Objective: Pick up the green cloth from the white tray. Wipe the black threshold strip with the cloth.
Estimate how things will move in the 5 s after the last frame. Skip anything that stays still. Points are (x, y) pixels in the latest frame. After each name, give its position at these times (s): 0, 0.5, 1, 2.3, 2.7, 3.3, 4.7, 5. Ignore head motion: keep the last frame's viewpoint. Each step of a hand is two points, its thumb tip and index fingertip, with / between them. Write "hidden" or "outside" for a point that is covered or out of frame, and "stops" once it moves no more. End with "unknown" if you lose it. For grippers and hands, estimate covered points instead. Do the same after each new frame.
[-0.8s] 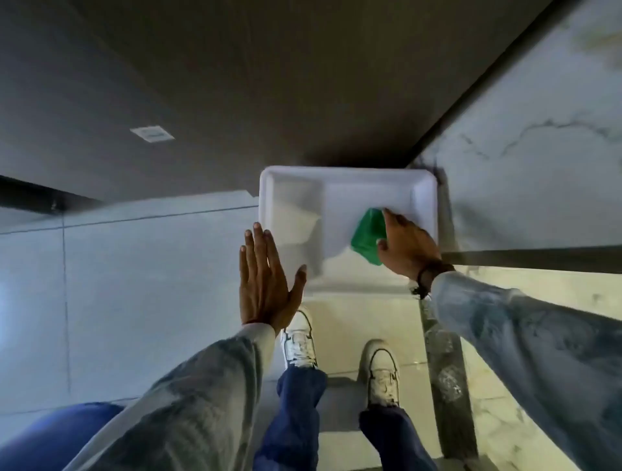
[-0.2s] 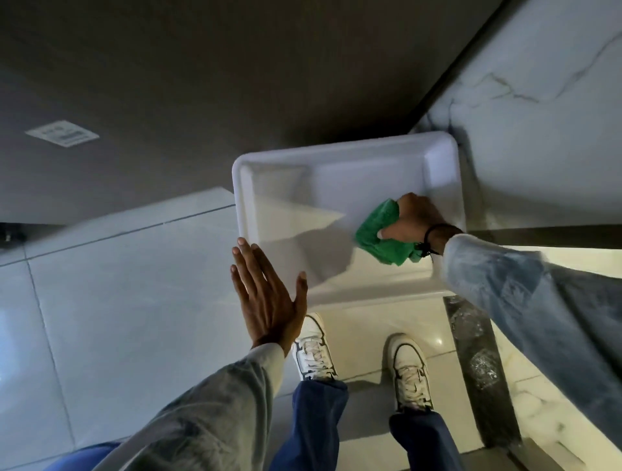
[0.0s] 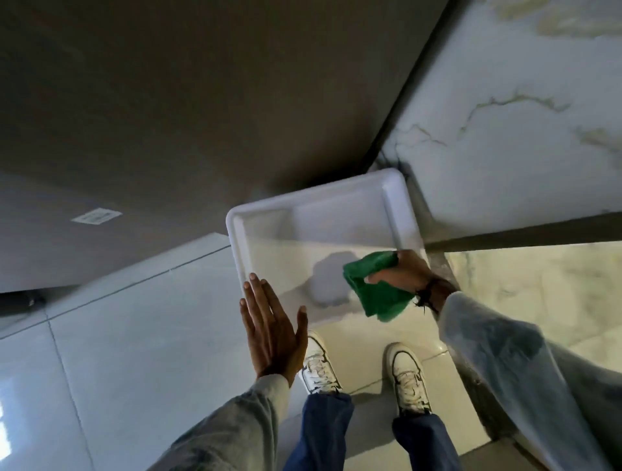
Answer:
green cloth: (379, 285) (489, 411) (490, 390) (446, 269) (462, 296) (465, 348) (489, 390) (498, 402)
left hand: (299, 308)/(260, 283) (434, 374)/(413, 318) (447, 353)/(444, 318) (404, 297)/(399, 276) (406, 298)/(401, 276) (413, 306)/(404, 283) stops
right hand: (365, 282)/(377, 269) (483, 392)/(492, 388) (491, 386)/(495, 381) (436, 264)/(454, 259) (456, 288)/(475, 286) (459, 347)/(479, 340) (478, 375)/(505, 398) (491, 376)/(511, 415)

